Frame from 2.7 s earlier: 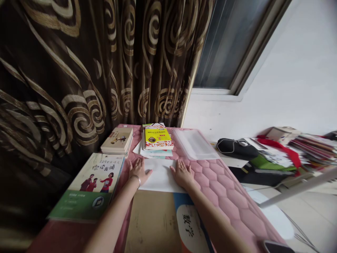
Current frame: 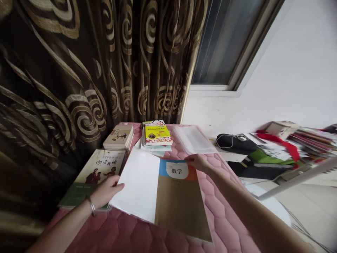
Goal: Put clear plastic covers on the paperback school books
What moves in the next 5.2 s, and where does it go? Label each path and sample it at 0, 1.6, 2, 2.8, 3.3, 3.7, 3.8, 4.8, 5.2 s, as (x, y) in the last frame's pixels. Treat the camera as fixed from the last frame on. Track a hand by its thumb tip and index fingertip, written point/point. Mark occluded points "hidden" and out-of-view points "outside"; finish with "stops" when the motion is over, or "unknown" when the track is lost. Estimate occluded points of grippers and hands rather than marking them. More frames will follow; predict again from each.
blue paperback math textbook: (163, 193) (174, 191) (173, 191) stops
clear plastic book cover: (138, 183) (174, 191) (173, 191) stops
left hand: (126, 184)/(120, 188) (181, 194)/(176, 177) (190, 206)/(182, 185) (203, 235)/(203, 209) (208, 238)/(203, 209) (207, 237)/(201, 210) (206, 238)/(200, 212) (207, 236)/(200, 207) (179, 212)/(176, 193)
right hand: (188, 162)/(185, 161) (188, 174)/(176, 175) (192, 183)/(184, 175) (174, 173)/(172, 162) (170, 170)/(169, 160) (159, 178)/(155, 166) (155, 172)/(153, 161) (165, 183)/(160, 170) (174, 174)/(173, 164)

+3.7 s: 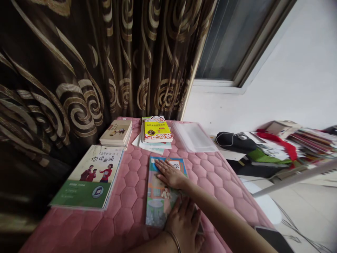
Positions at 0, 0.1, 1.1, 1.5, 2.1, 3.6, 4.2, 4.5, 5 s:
blue paperback math textbook: (170, 192) (169, 191) (168, 191) (170, 190) (169, 190) (169, 187) (165, 173) (162, 192) (163, 194)
clear plastic book cover: (170, 192) (169, 191) (168, 191) (170, 190) (169, 190) (169, 188) (165, 173) (162, 192) (163, 194)
left hand: (206, 239)/(200, 210) (204, 239)/(198, 212) (206, 238)/(200, 207) (177, 213)/(175, 192) (149, 205)/(151, 188) (146, 177)/(149, 171) unknown
right hand: (157, 176)/(154, 163) (154, 170)/(152, 159) (164, 181)/(159, 167) (173, 172)/(172, 162) (187, 209)/(187, 192) (183, 183)/(185, 185) (189, 200)/(173, 190) (172, 220)/(164, 214) (175, 224)/(165, 216)

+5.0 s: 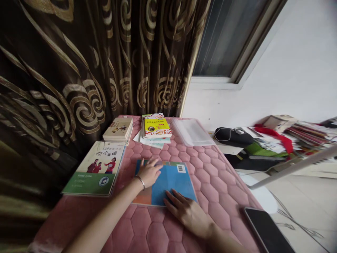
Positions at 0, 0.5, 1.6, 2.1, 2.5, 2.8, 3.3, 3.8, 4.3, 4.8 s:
clear plastic book cover: (163, 183) (163, 184) (158, 145) (158, 150) (163, 151) (163, 151) (163, 151) (163, 151) (163, 151) hidden
left hand: (158, 171)/(162, 167) (151, 169)/(151, 160) (137, 167)/(138, 160) (138, 166)/(138, 161) (138, 166)/(138, 160) (151, 190)/(154, 180) (151, 195)/(155, 193) (155, 198)/(164, 192) (164, 205)/(165, 193) (166, 229)/(168, 218)
right hand: (174, 208)/(165, 201) (173, 208)/(165, 201) (165, 130)/(166, 131) (166, 153)/(164, 155) (184, 210)/(175, 193) (183, 209)/(175, 193) (184, 199)/(178, 197) (182, 173)/(181, 177) (179, 165)/(174, 160) (179, 156)/(168, 154)

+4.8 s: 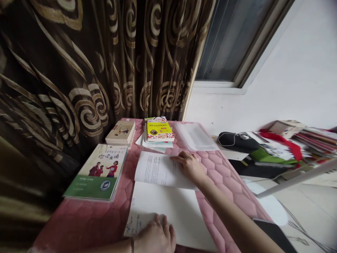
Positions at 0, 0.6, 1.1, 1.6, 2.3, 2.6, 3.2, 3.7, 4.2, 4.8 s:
left hand: (168, 239)/(170, 227) (154, 189)/(154, 192) (141, 157)/(140, 157) unknown
right hand: (182, 161)/(171, 158) (154, 181)/(155, 170) (152, 184)/(153, 171) (148, 186)/(151, 170) (171, 168)/(172, 161) (186, 163)/(189, 160) (186, 163)/(188, 164) (185, 164)/(192, 169) (189, 163)/(193, 171) (189, 162)/(193, 164)

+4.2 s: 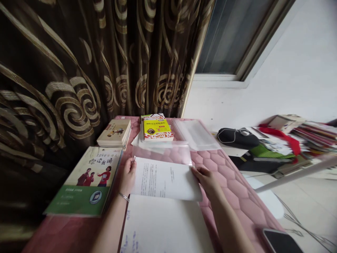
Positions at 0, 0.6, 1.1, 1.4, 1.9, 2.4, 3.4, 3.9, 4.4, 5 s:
right hand: (191, 167)/(195, 175) (191, 167)/(195, 168) (191, 167)/(196, 169) (192, 168)/(195, 175) (190, 168)/(194, 176) (190, 168)/(193, 176) (189, 170)/(191, 176) stops

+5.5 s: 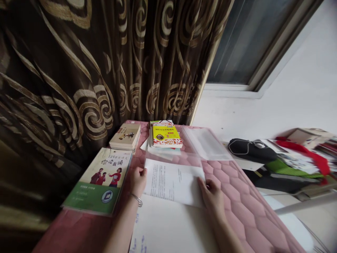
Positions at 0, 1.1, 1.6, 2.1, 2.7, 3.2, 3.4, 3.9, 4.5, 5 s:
clear plastic book cover: (174, 161) (173, 164) (173, 163) (173, 164) (172, 167) stops

